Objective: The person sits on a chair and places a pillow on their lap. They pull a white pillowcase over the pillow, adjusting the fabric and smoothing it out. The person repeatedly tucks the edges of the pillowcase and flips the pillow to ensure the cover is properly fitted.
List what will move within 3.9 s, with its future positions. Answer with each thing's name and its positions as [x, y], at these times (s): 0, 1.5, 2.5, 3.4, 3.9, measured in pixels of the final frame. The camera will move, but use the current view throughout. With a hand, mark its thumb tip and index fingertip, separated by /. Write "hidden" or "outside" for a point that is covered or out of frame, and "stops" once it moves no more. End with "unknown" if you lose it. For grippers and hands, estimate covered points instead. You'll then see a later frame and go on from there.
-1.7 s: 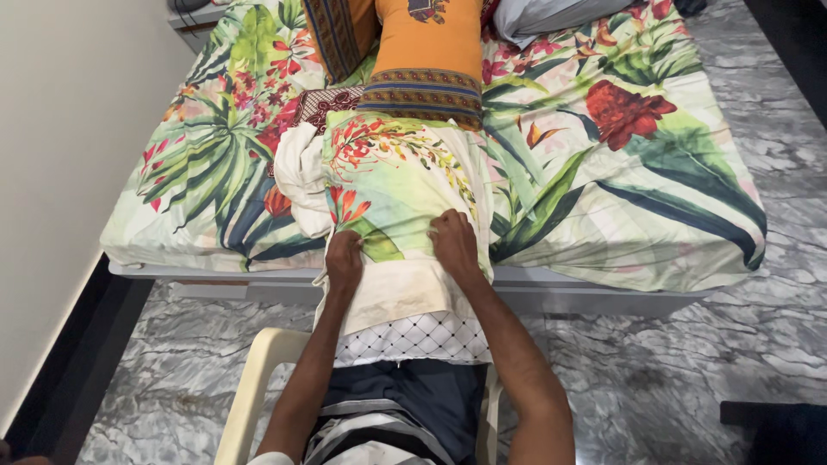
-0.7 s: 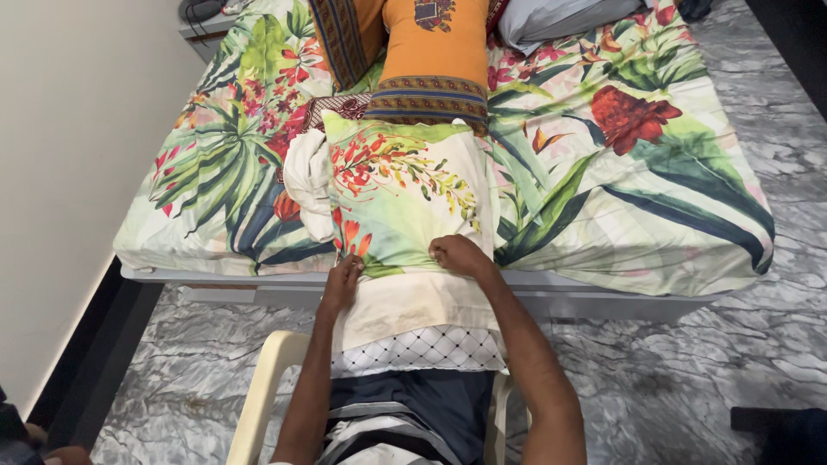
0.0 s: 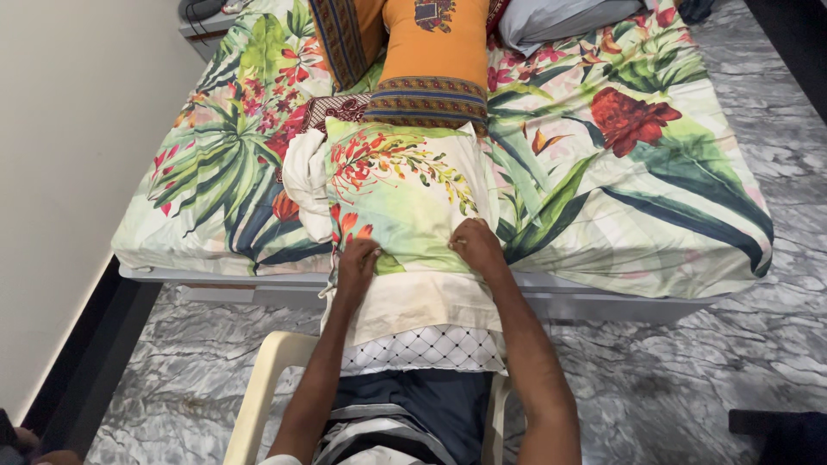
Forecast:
left hand: [376, 251]/[373, 247] [358, 261]/[359, 271] [372, 290]/[371, 289] [380, 297]/[380, 294] [368, 257]/[343, 250]
right hand: [450, 247]/[454, 242] [437, 255]/[438, 254] [412, 286]/[417, 284] [421, 278]/[426, 275] [457, 259]/[480, 247]

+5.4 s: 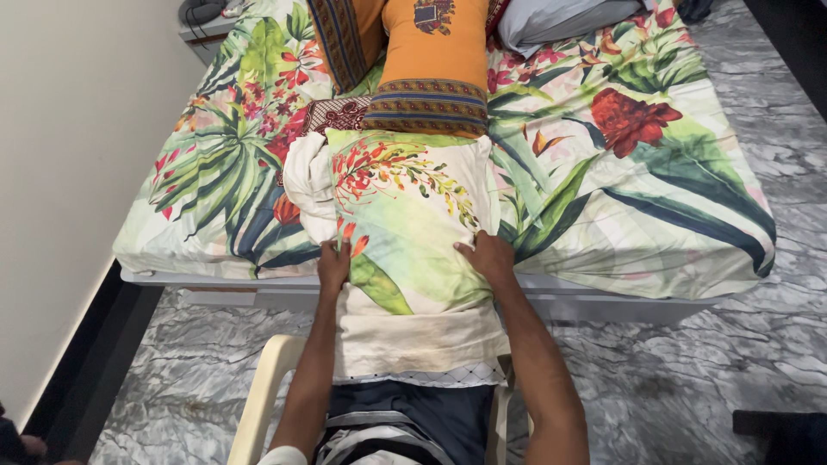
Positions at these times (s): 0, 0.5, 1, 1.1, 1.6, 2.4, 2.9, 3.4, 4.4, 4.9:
pillow in a white floral pillowcase: [416, 252] [417, 252] [415, 254] [415, 255] [419, 258] [416, 254] [416, 257] [411, 245] [412, 198] [415, 203]
left hand: [346, 237]/[337, 242] [343, 250]/[346, 264] [346, 255]/[335, 253] [358, 247]/[338, 238] [403, 259]/[386, 230] [407, 269]/[393, 239] [370, 268]/[352, 257] [362, 256]/[354, 242] [391, 307]/[382, 298] [386, 319]/[377, 310]
right hand: [456, 246]/[478, 247] [459, 257]/[474, 259] [455, 251]/[472, 251] [447, 246]/[463, 232] [437, 267]/[456, 259] [412, 267]/[431, 229] [443, 255]/[483, 238] [445, 235]/[465, 221] [428, 306]/[427, 295] [423, 310]/[424, 305]

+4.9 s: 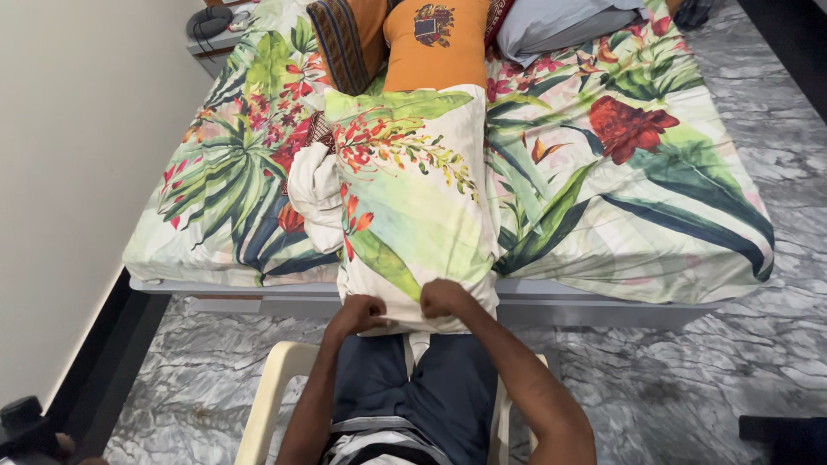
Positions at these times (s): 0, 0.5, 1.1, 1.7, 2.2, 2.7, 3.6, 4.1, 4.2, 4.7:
pillow in a white floral pillowcase: [416, 209] [413, 210] [415, 211] [416, 208] [417, 212] [421, 211] [419, 213] [420, 213] [419, 215] [419, 246]
left hand: [389, 325]/[380, 315] [443, 311]/[437, 292] [457, 323]/[459, 319] [477, 322]/[473, 297] [470, 330]/[474, 329] [392, 259]/[373, 246] [351, 267]/[349, 278] [353, 256]/[351, 264] [353, 263]/[352, 272] [350, 291]/[360, 292]
right hand: [426, 315]/[427, 310] [476, 295]/[475, 283] [474, 309]/[472, 293] [476, 275]/[490, 248] [485, 302]/[490, 304] [469, 261]/[487, 251] [488, 281]/[490, 276] [473, 242]/[483, 248] [473, 246]/[485, 253] [470, 267]/[488, 280]

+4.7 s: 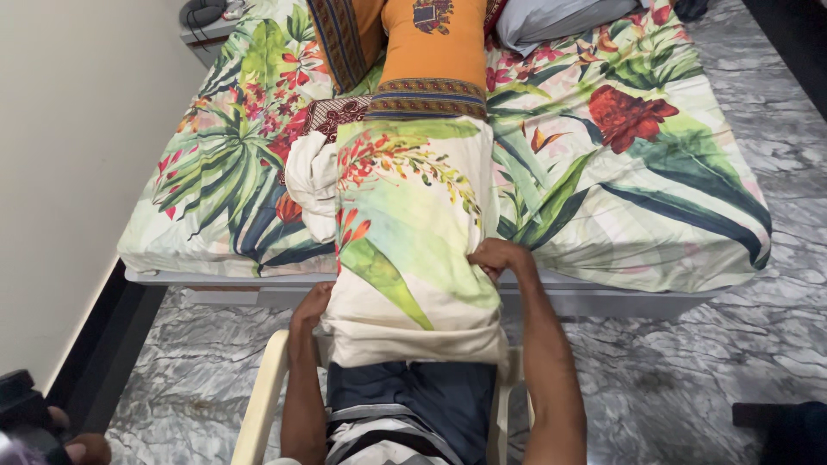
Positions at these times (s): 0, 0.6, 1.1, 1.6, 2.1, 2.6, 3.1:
left hand: [345, 284]/[356, 285] [369, 227]/[364, 232] [348, 221]/[347, 226] [349, 218]/[353, 225] [368, 237]/[357, 231] [375, 239]/[374, 245] [400, 269]/[392, 255]
right hand: [466, 261]/[484, 273] [441, 227]/[449, 229] [449, 215]/[454, 217] [446, 214]/[449, 215] [429, 235]/[445, 233] [442, 247]/[450, 245] [426, 270]/[435, 256]

